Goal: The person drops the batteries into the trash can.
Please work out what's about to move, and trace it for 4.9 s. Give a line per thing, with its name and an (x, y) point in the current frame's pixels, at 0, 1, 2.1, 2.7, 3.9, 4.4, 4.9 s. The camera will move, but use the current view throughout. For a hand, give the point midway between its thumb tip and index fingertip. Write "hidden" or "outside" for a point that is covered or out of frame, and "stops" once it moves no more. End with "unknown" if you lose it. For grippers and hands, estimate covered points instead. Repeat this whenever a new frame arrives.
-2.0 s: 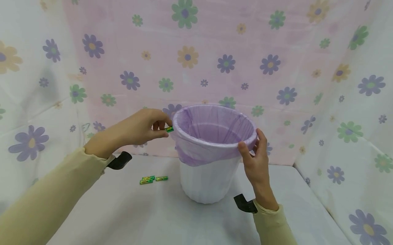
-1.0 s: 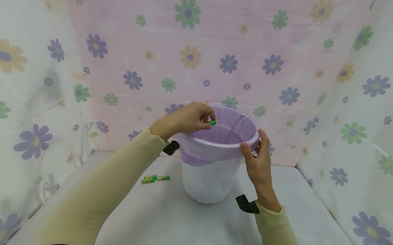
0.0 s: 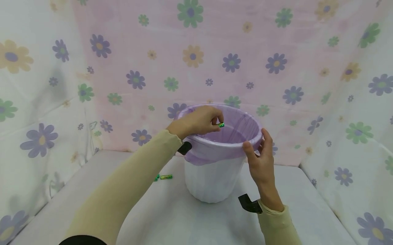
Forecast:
left hand: (217, 128) (216, 127) (184, 126) (171, 140) (161, 175) (155, 179) (152, 182)

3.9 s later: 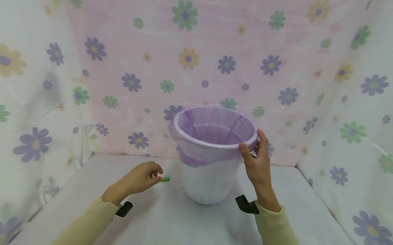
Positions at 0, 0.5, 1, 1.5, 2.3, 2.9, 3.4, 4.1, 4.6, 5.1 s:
green and gold battery: hidden hidden (149, 182) (150, 183) (152, 185) (153, 185) (154, 180) (154, 155) (161, 129) (178, 118)
left hand: (157, 178) (152, 182) (149, 184) (148, 185) (149, 187) (150, 187) (150, 182) (150, 158) (157, 133) (174, 122)

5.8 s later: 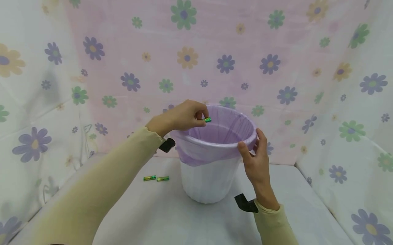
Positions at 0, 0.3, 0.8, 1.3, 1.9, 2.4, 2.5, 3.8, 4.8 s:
green and gold battery: (207, 120) (213, 121) (216, 125) hidden hidden hidden hidden hidden hidden
left hand: (201, 123) (207, 125) (211, 128) (211, 129) (210, 128) (192, 128) (186, 127) (164, 159) (153, 175)

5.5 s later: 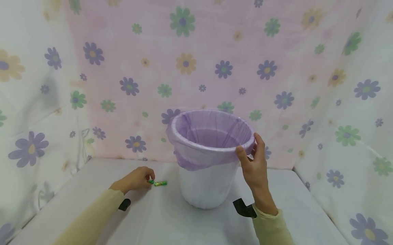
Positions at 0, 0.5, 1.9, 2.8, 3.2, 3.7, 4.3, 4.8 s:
green and gold battery: (150, 182) (150, 182) (150, 180) (153, 174) (152, 168) (152, 154) (163, 132) (185, 123)
left hand: (149, 184) (147, 185) (147, 182) (150, 176) (149, 169) (148, 156) (160, 134) (181, 126)

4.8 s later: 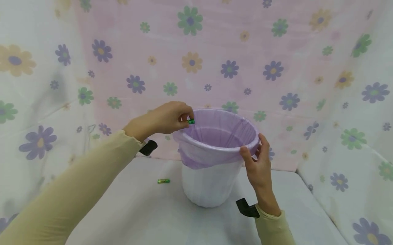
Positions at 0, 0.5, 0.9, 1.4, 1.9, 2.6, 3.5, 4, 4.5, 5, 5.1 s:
green and gold battery: (190, 122) (211, 124) (215, 128) (216, 129) hidden hidden hidden hidden hidden hidden hidden
left hand: (186, 124) (206, 127) (211, 131) (212, 132) (212, 132) (205, 126) (171, 132) (163, 151) (166, 165) (166, 175) (165, 176)

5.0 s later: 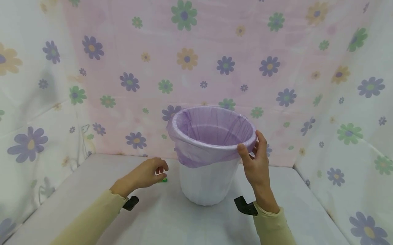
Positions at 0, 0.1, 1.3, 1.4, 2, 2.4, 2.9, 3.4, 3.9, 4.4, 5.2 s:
green and gold battery: (163, 180) (163, 180) (162, 180) (162, 179) (165, 179) (165, 179) (162, 181) (158, 183) (158, 182) (154, 175) (160, 141)
left hand: (163, 175) (162, 176) (158, 182) (158, 181) (162, 181) (163, 181) (160, 182) (156, 184) (155, 184) (152, 177) (157, 144)

